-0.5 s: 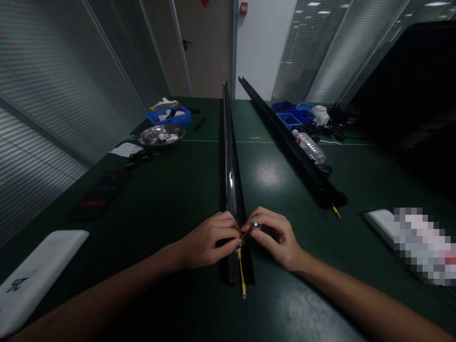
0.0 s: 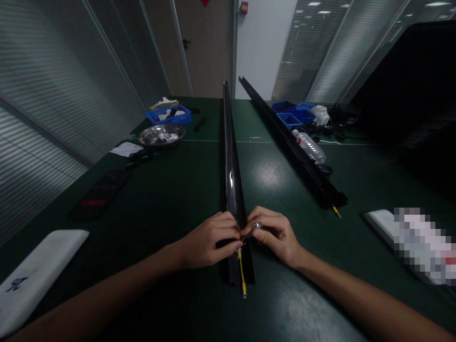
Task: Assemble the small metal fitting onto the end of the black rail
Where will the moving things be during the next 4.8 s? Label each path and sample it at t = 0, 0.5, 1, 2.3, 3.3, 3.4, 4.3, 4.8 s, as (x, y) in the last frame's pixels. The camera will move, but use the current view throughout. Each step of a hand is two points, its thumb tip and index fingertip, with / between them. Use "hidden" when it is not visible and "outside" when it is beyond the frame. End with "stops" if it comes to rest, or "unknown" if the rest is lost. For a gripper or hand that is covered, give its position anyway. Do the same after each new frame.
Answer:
right hand: (254, 233)/(243, 237) (252, 228)/(241, 231) (251, 231)/(243, 234) (251, 232)/(241, 233) (251, 232)/(245, 238) (252, 233)/(244, 239) (254, 231)/(246, 244) (256, 230)/(250, 245)

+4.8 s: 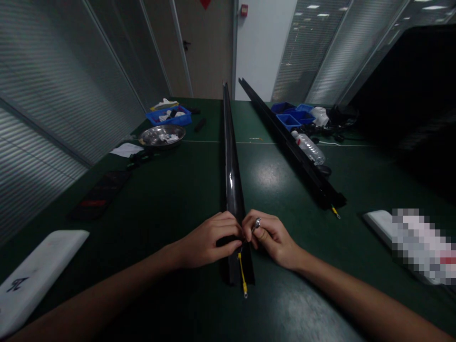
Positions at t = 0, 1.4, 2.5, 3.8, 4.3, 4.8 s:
small silver wrench: (256, 224) (254, 227) (254, 235) (254, 217) (254, 222) (256, 226)
right hand: (256, 231)/(250, 246) (248, 235)/(244, 240) (242, 247)/(248, 243) (241, 227)/(245, 235) (248, 224)/(247, 232) (251, 225)/(261, 238)

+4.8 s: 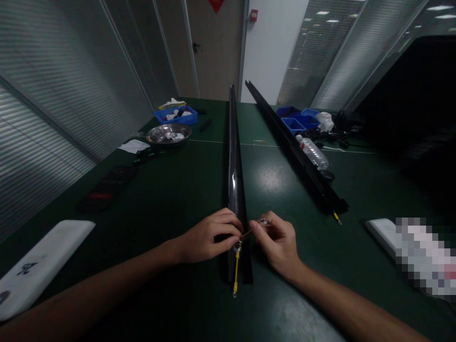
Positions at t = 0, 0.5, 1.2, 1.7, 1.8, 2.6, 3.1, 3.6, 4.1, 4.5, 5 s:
small silver wrench: (256, 226) (258, 231) (263, 241) (264, 240) (262, 241) (262, 235) (264, 235) (261, 234) (262, 234) (261, 233) (259, 238)
right hand: (252, 225)/(261, 238) (251, 227)/(264, 243) (253, 234)/(263, 250) (252, 233)/(258, 249) (247, 241)/(250, 248) (247, 240)/(244, 250) (248, 238)/(246, 249) (247, 239)/(244, 249) (249, 239)/(244, 249) (247, 238)/(243, 248) (249, 245)/(243, 254)

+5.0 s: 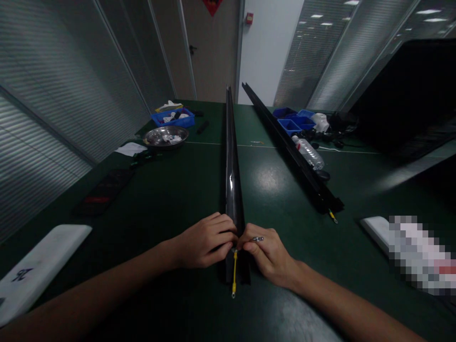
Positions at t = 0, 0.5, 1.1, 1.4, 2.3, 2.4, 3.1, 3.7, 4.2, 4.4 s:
right hand: (246, 245)/(241, 255) (246, 237)/(244, 248) (246, 240)/(243, 248) (245, 240)/(242, 248) (245, 240)/(240, 248) (245, 240)/(241, 249) (244, 242)/(242, 253) (245, 241)/(242, 252) (243, 241)/(239, 249) (242, 241)/(237, 246)

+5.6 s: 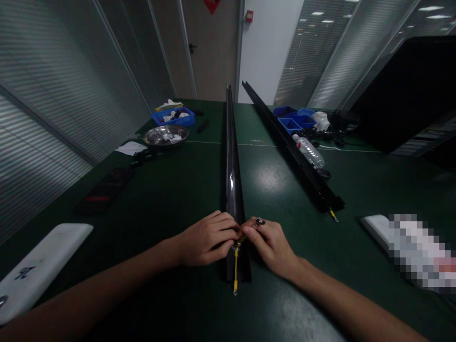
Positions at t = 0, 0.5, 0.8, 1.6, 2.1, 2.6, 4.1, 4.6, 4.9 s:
small silver wrench: (256, 223) (262, 222) (259, 224) (254, 222) (256, 217) (254, 214) stops
left hand: (232, 244)/(239, 245) (227, 233)/(238, 224) (228, 234)/(240, 229) (228, 228)/(240, 222) (238, 214)/(249, 206) (252, 213)/(256, 212) (253, 215)/(250, 216) (254, 219)/(242, 226) (254, 221)/(242, 230)
right hand: (246, 229)/(241, 239) (247, 227)/(242, 238) (247, 229)/(237, 232) (245, 230)/(238, 228) (250, 227)/(244, 231) (247, 227)/(243, 232) (249, 229)/(246, 225) (246, 232)/(243, 229) (246, 233)/(243, 231)

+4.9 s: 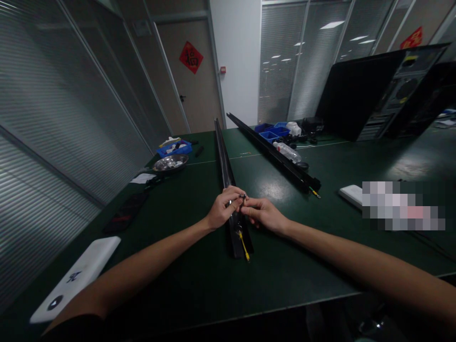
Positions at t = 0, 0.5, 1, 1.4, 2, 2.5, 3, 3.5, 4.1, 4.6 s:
small silver wrench: (243, 199) (242, 200) (242, 200) (243, 200) (242, 202) (241, 202) (241, 201) (242, 207) (241, 208) (242, 210)
left hand: (244, 199)/(238, 212) (243, 201)/(241, 211) (243, 202)/(242, 210) (242, 203)/(242, 211) (243, 207)/(244, 210) (241, 205)/(244, 209) (241, 205)/(243, 201) (238, 227)/(243, 228) stops
right hand: (240, 210)/(240, 215) (239, 210)/(242, 216) (240, 211)/(241, 216) (240, 212)/(243, 217) (241, 213)/(241, 219) (240, 213)/(241, 218) (237, 214)/(239, 219) (237, 217)/(241, 224) (241, 212)/(239, 212) (246, 204)/(243, 203)

